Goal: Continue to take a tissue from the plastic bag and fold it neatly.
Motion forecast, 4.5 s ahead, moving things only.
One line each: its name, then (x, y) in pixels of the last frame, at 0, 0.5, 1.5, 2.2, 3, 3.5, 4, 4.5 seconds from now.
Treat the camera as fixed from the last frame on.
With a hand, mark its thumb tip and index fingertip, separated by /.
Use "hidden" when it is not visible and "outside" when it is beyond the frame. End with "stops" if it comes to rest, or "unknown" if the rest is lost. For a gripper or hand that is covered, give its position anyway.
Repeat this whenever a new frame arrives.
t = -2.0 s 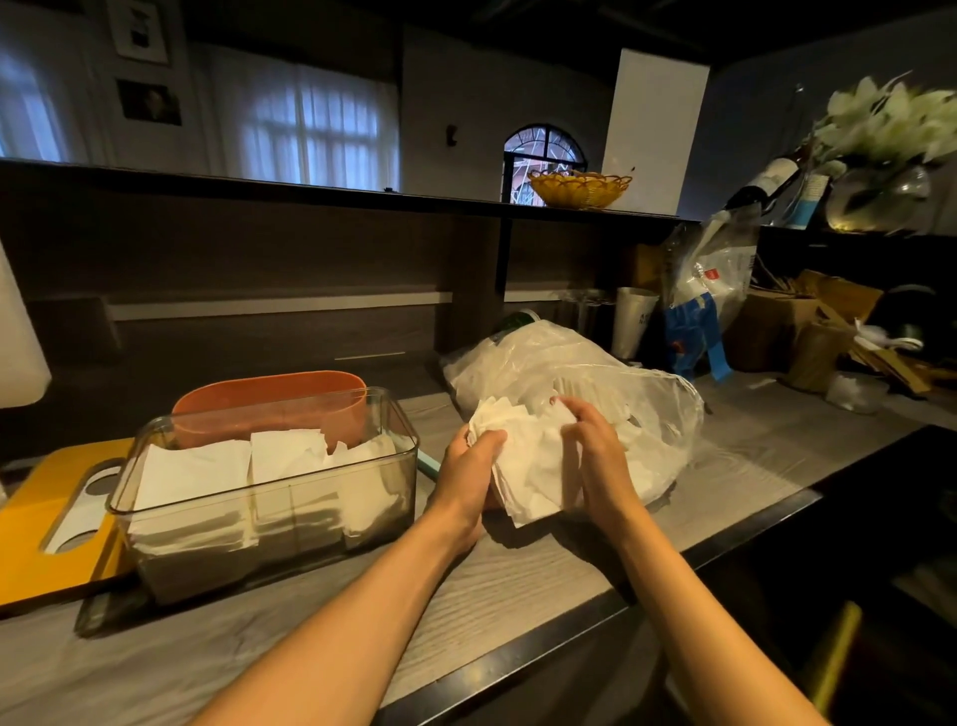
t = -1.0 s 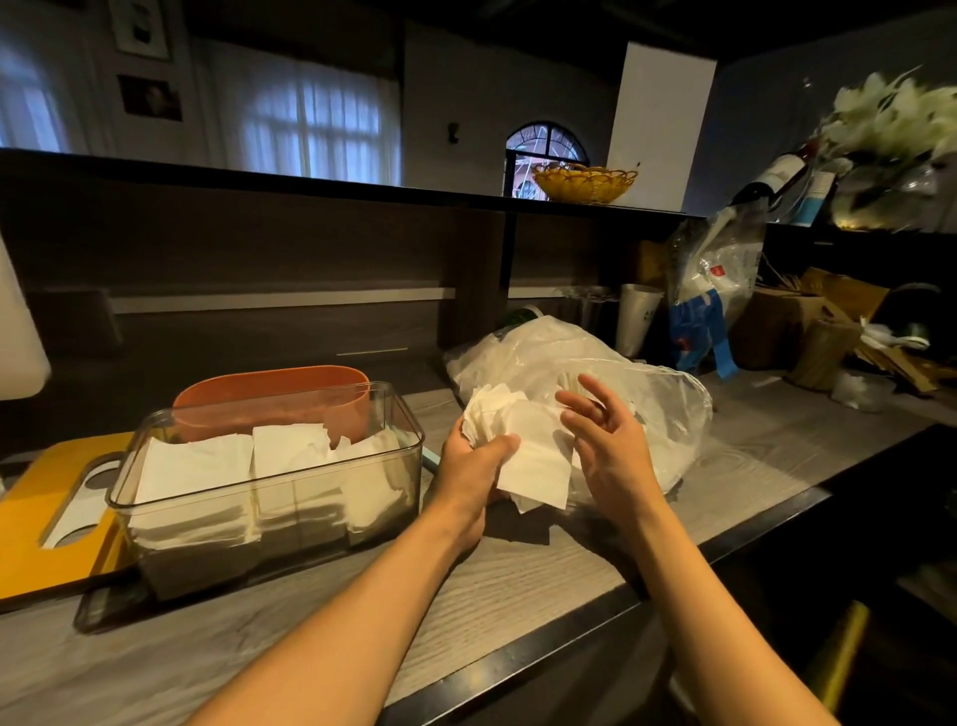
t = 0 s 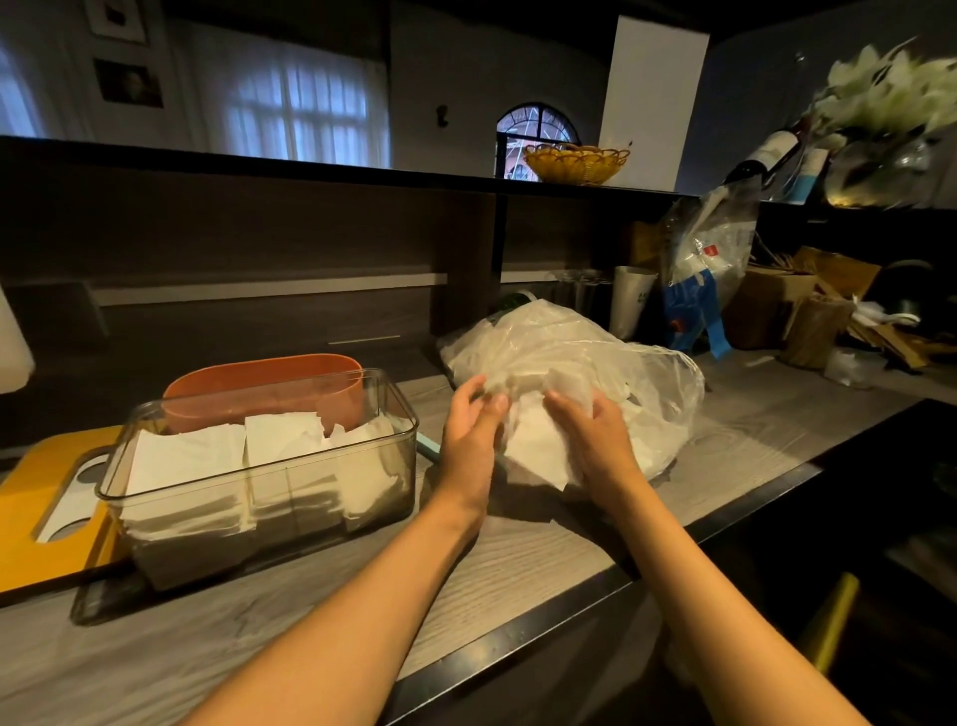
stack of white tissues: (537, 431) (498, 418) (512, 432) (528, 445) (521, 431) (516, 426) stops
left hand: (503, 391)/(494, 374) (481, 386)/(510, 391) (505, 423)/(516, 407) (506, 405)/(538, 407) (485, 404)/(514, 396) (492, 409)/(494, 395) (514, 410)/(497, 399) (469, 393)/(502, 391)
right hand: (546, 390)/(542, 386) (510, 419)/(499, 389) (533, 395)/(541, 373) (547, 398)/(539, 400) (562, 383)/(560, 387) (551, 396)/(552, 401) (538, 404)/(533, 404) (560, 374)/(553, 369)

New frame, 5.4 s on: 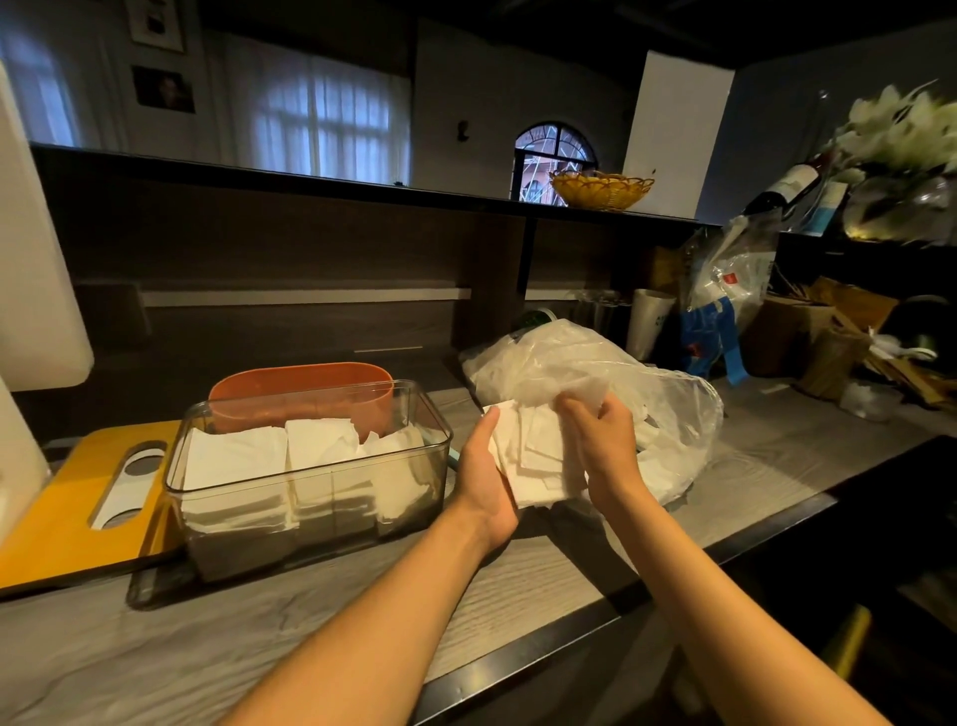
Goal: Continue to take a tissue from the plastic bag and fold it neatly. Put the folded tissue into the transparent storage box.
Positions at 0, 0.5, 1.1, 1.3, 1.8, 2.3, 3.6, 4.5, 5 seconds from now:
stack of white tissues: (537, 452) (533, 455) (561, 466) (565, 478) (336, 560) (254, 615) (258, 670) (254, 596) (275, 603)
left hand: (497, 410)/(541, 412) (531, 425)/(549, 425) (559, 433)/(561, 432) (567, 483)/(559, 459) (299, 549)/(284, 506) (225, 572)/(229, 543) (245, 578)/(275, 562) (203, 570)/(197, 504) (216, 550)/(225, 530)
right hand: (559, 396)/(559, 394) (530, 417)/(536, 411) (580, 425)/(572, 428) (591, 441)/(583, 441) (378, 568)/(369, 521) (273, 548)/(315, 504) (324, 508)/(313, 595) (285, 598)/(300, 512) (297, 518)/(318, 527)

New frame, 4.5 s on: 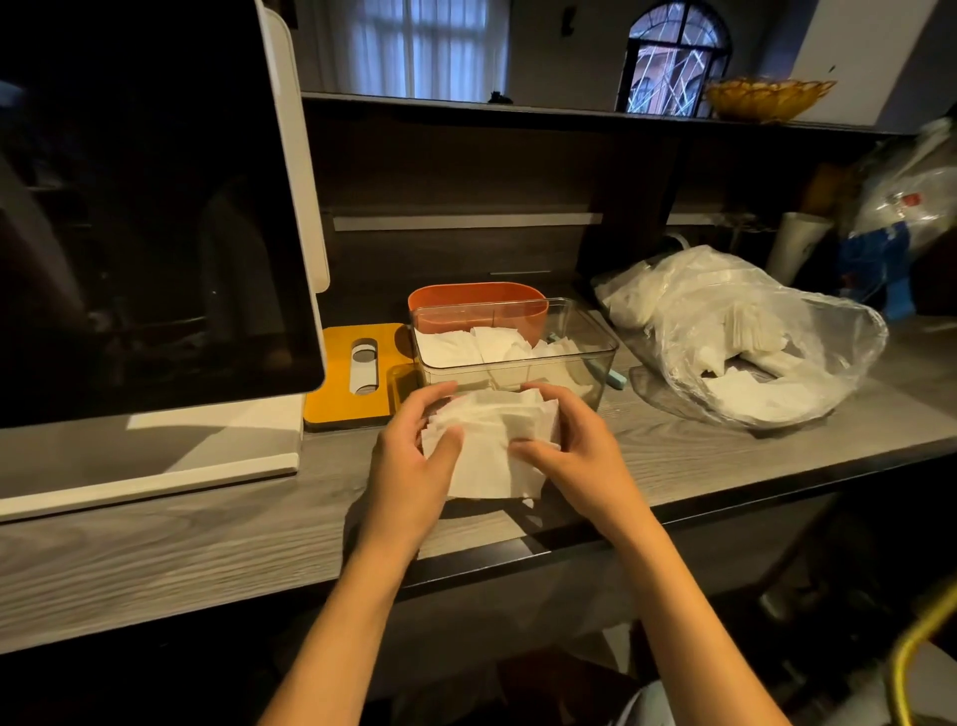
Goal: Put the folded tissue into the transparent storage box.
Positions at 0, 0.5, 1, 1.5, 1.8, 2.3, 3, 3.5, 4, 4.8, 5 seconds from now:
stack of white tissues: (492, 442) (504, 449) (510, 446) (489, 445) (503, 419) (524, 420) (550, 302) (548, 338) (508, 351) (494, 351) (494, 351)
left hand: (461, 421)/(453, 377) (468, 408)/(469, 397) (481, 403)/(496, 414) (428, 340)/(444, 388) (495, 388)/(494, 403) (518, 382)/(530, 376) (543, 296)/(544, 304) (543, 329)/(528, 338) (495, 287)/(486, 323) (645, 214)/(680, 226) (710, 266)/(738, 279)
right hand: (510, 447)/(517, 390) (517, 394)/(521, 405) (533, 388)/(523, 433) (485, 453)/(493, 373) (530, 401)/(531, 367) (535, 358)/(539, 348) (562, 287)/(578, 249) (562, 304)/(576, 270) (517, 288)/(521, 325) (743, 222)/(690, 235) (808, 278)/(755, 290)

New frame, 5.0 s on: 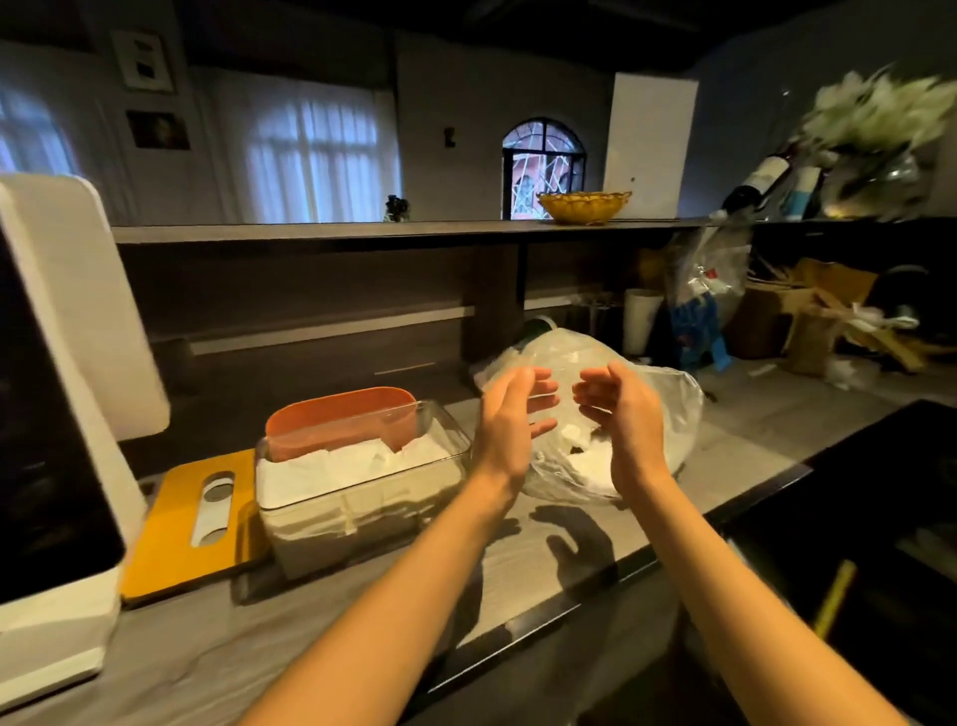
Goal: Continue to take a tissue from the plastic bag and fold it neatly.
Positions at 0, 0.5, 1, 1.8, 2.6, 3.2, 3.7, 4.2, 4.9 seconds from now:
stack of white tissues: (602, 403) (602, 403) (591, 392) (590, 404) (583, 360) (523, 423) (527, 429) stops
left hand: (527, 367)/(555, 374) (572, 377)/(579, 374) (562, 354)/(560, 360) (558, 376)/(565, 374) (515, 394)/(557, 422) (523, 402)/(525, 417) (530, 416)/(506, 417) (522, 406)/(516, 412) (508, 417)/(519, 417)
right hand: (614, 365)/(577, 378) (618, 361)/(603, 370) (576, 384)/(594, 371) (587, 397)/(602, 386) (601, 330)/(591, 332) (534, 423)/(531, 423) (533, 395)/(536, 404) (535, 405)/(520, 413) (557, 399)/(549, 406)

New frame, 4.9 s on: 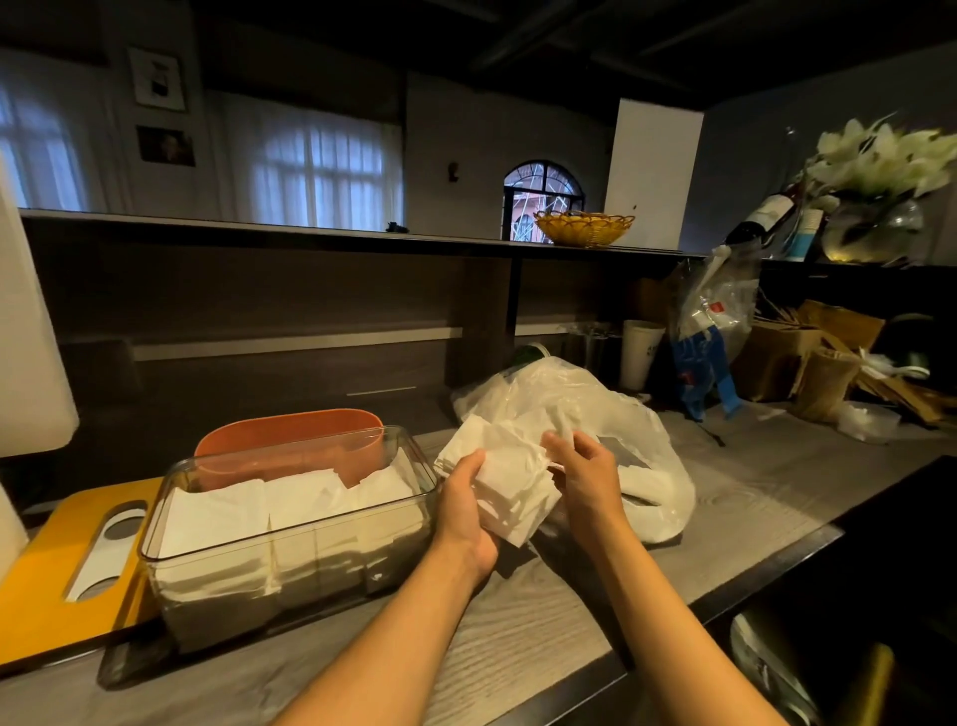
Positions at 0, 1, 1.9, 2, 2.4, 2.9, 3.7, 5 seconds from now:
stack of white tissues: (504, 476) (524, 488) (540, 506) (541, 506) (523, 489) (517, 482) (536, 470) (255, 674)
left hand: (487, 452)/(501, 452) (482, 443)/(515, 449) (538, 482)/(527, 460) (539, 478)/(523, 462) (500, 452)/(511, 455) (508, 456)/(497, 450) (534, 476)/(534, 478) (234, 657)/(201, 591)
right hand: (546, 434)/(536, 441) (563, 423)/(577, 391) (559, 424)/(559, 409) (563, 425)/(570, 402) (543, 431)/(557, 400) (540, 423)/(533, 409) (541, 439)/(553, 426) (275, 622)/(319, 559)

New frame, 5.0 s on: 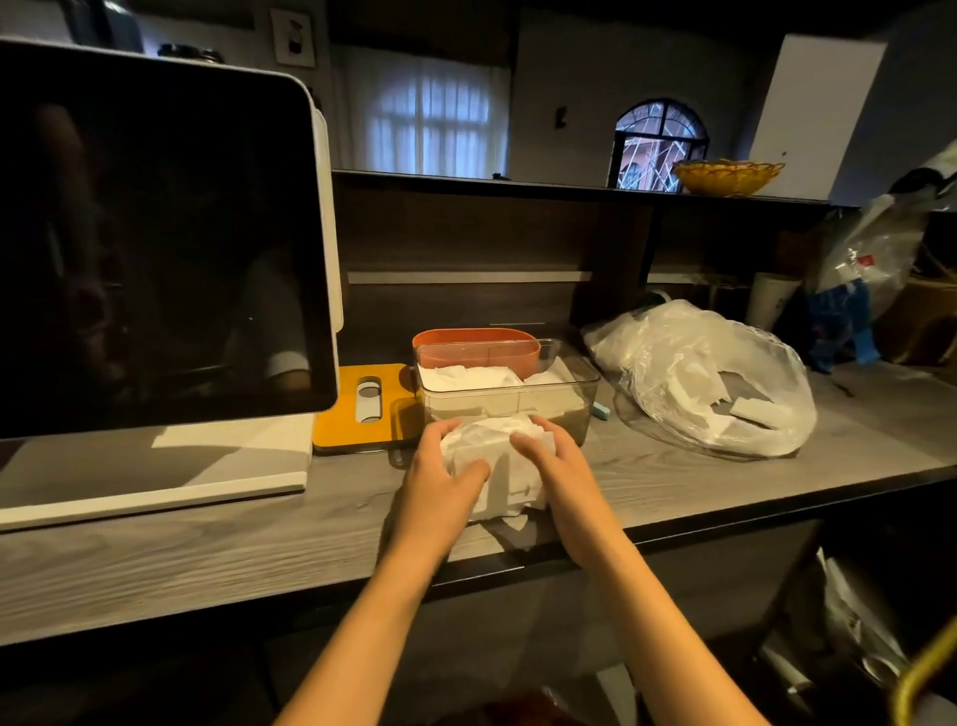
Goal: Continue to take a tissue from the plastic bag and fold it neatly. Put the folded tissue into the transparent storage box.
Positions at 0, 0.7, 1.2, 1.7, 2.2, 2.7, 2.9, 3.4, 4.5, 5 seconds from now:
stack of white tissues: (496, 464) (494, 470) (499, 475) (505, 480) (506, 488) (496, 464) (491, 454) (497, 457) (476, 473) (474, 476)
left hand: (489, 449)/(465, 412) (456, 425)/(441, 411) (453, 431)/(456, 414) (455, 425)/(458, 412) (473, 431)/(494, 450) (483, 445)/(482, 418) (479, 443)/(475, 421) (497, 434)/(492, 431) (466, 469)/(442, 421) (437, 423)/(428, 427)
right hand: (511, 435)/(524, 411) (516, 418)/(513, 421) (530, 421)/(521, 423) (545, 426)/(526, 436) (530, 425)/(528, 464) (519, 407)/(503, 411) (513, 428)/(513, 396) (518, 409)/(492, 412) (493, 482)/(495, 420) (489, 427)/(497, 425)

